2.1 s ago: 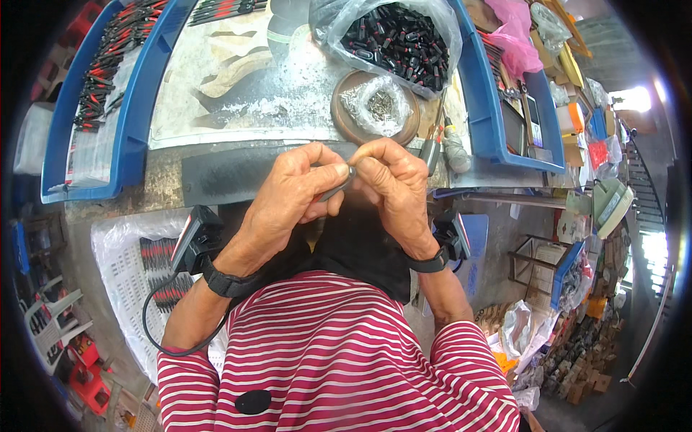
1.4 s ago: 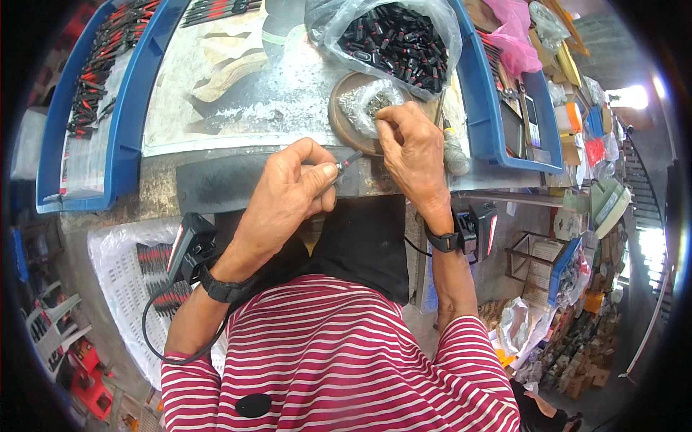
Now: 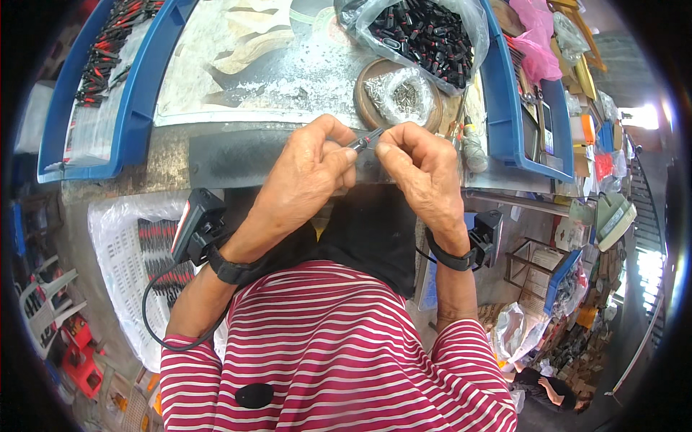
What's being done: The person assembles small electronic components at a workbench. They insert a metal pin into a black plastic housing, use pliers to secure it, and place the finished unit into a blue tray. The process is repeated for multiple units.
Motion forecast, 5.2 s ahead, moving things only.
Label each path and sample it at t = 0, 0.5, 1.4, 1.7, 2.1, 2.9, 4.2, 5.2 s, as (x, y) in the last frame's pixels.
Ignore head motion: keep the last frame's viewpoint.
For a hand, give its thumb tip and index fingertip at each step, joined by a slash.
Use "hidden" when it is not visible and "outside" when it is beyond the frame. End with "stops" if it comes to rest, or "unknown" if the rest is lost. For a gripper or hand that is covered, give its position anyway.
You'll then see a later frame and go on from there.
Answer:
black and red drawing compass: (356, 147) (358, 150) (362, 153) (364, 163) (362, 171) (349, 191) (369, 174) (373, 175)
left hand: (356, 151)/(357, 143) (356, 154)/(357, 146) (359, 155)/(359, 150) (364, 163)/(362, 162) (365, 163)/(357, 172) (366, 165)/(353, 173) (370, 172)/(362, 174) (369, 180)/(363, 180)
right hand: (381, 148)/(381, 153) (379, 146)/(382, 155) (392, 141)/(382, 148) (381, 146)/(369, 148) (376, 151)/(367, 156) (379, 155)/(370, 165) (383, 158)/(369, 162) (386, 162)/(374, 165)

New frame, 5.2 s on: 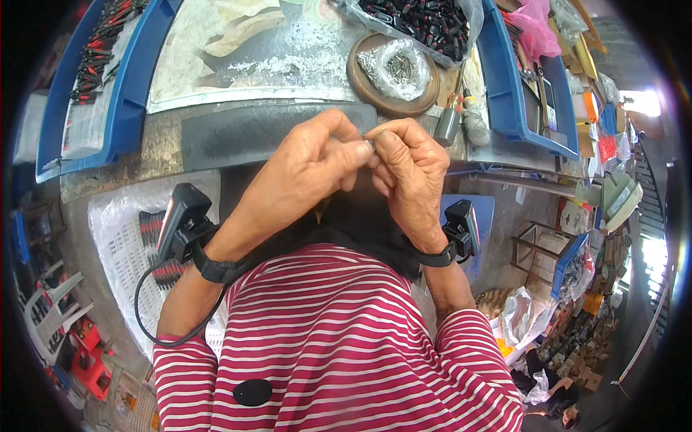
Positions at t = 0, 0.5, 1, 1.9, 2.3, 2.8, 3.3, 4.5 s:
black and red drawing compass: (369, 146) (357, 160) (359, 157) (360, 162) (364, 163) (363, 162) (339, 179) (358, 158)
left hand: (365, 150)/(359, 152) (363, 171)/(355, 156) (360, 166)/(354, 157) (353, 171)/(349, 160) (359, 181)/(344, 165) (348, 182)/(343, 170) (355, 188)/(344, 173) (317, 165)/(321, 142)
right hand: (382, 133)/(370, 137) (388, 149)/(375, 154) (384, 149)/(371, 153) (374, 151)/(366, 158) (372, 153)/(365, 160) (368, 154)/(362, 160) (370, 161)/(361, 165) (345, 173)/(328, 151)

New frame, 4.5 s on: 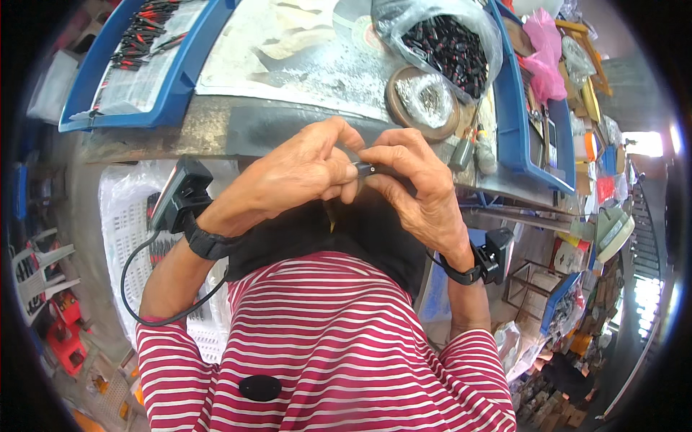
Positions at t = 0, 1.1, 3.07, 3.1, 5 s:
black and red drawing compass: (384, 172) outside outside stops
left hand: (358, 168)/(360, 150) (173, 13)/(183, 3) (171, 39)/(169, 35) (170, 38)/(167, 36) (340, 105)/(336, 93)
right hand: (377, 180)/(368, 157) (327, 4)/(330, 1) (531, 133)/(532, 123) (537, 137)/(539, 128) (534, 105)/(539, 99)

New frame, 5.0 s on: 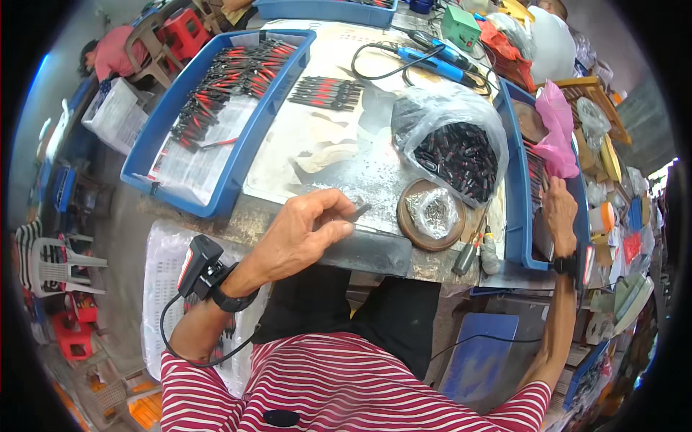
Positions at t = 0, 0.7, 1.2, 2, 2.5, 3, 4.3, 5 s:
grey and red compass leg with knob: (358, 213) (375, 244) (372, 237) (372, 289) (376, 290) (377, 288) (399, 290) (402, 288)
grey and red compass leg: hidden (420, 252) (412, 267) (382, 284) (383, 284) (383, 283) (406, 288) (410, 284)
left hand: (349, 228)/(348, 215) (373, 258)/(373, 248) (372, 248)/(372, 239) (382, 248)/(383, 248) (384, 253)/(382, 253) (387, 250)/(385, 254) (418, 271)/(411, 273) (419, 277)/(415, 277)
right hand: (546, 190)/(551, 184) (429, 282)/(418, 273) (413, 274)/(409, 259) (381, 269)/(391, 235) (384, 270)/(389, 238) (384, 270)/(391, 237) (434, 243)/(419, 238) (438, 238)/(422, 234)

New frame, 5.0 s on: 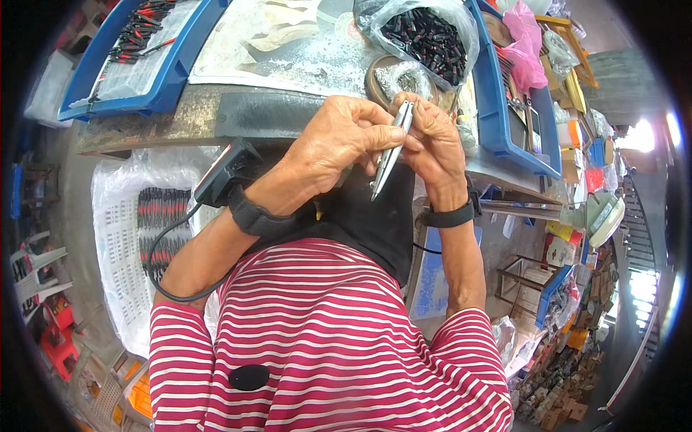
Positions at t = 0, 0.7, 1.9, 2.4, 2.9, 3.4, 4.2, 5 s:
grey and red compass leg with knob: (385, 157) (385, 151) (375, 149) (382, 114) (374, 107) (375, 113) (375, 118) hidden
grey and red compass leg: (394, 151) (393, 146) (383, 147) (386, 115) (377, 112) (376, 118) (376, 123) hidden
left hand: (408, 134)/(400, 139) (408, 128)/(399, 132) (395, 122)/(389, 131) (389, 128)/(376, 110) (364, 120)/(363, 105) (366, 125)/(367, 108) (366, 130)/(368, 113) (347, 142)/(359, 126)
right hand: (419, 102)/(400, 99) (416, 100)/(397, 93) (412, 103)/(395, 96) (400, 108)/(394, 99) (400, 106)/(384, 109) (389, 107)/(384, 116) (392, 113)/(384, 122) (414, 151)/(409, 166)

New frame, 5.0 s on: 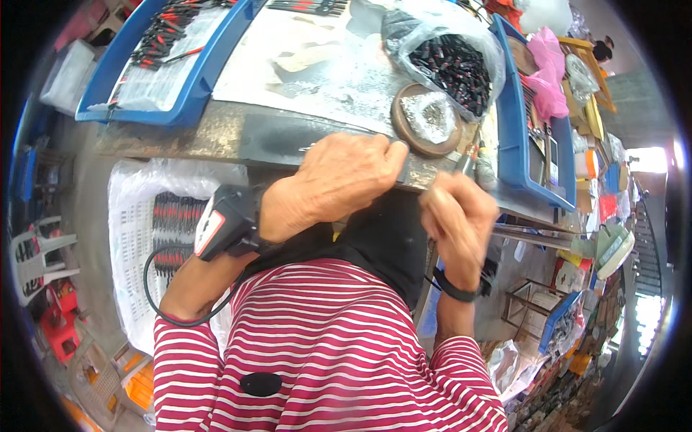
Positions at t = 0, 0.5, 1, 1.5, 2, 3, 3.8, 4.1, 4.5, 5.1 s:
grey and red compass leg with knob: hidden hidden hidden (385, 163) (381, 162) (381, 155) (374, 133) (370, 130) (381, 131) (388, 142)
grey and red compass leg: hidden hidden hidden (386, 168) (381, 168) (382, 160) (375, 138) (371, 134) (383, 135) (390, 146)
small black plastic housing cap: hidden hidden hidden hidden hidden hidden hidden (438, 77) (440, 94) (418, 138)
left hand: (369, 173)/(383, 159) (373, 192)/(385, 172) (370, 188)/(382, 170) (375, 174)/(376, 161) (369, 173)/(375, 157) (373, 166)/(378, 150) (369, 144)/(369, 131) (365, 142)/(364, 127) (374, 140)/(375, 127) (382, 151)/(382, 136)
right hand: (435, 191)/(430, 205) outside/(546, 425) outside outside unknown

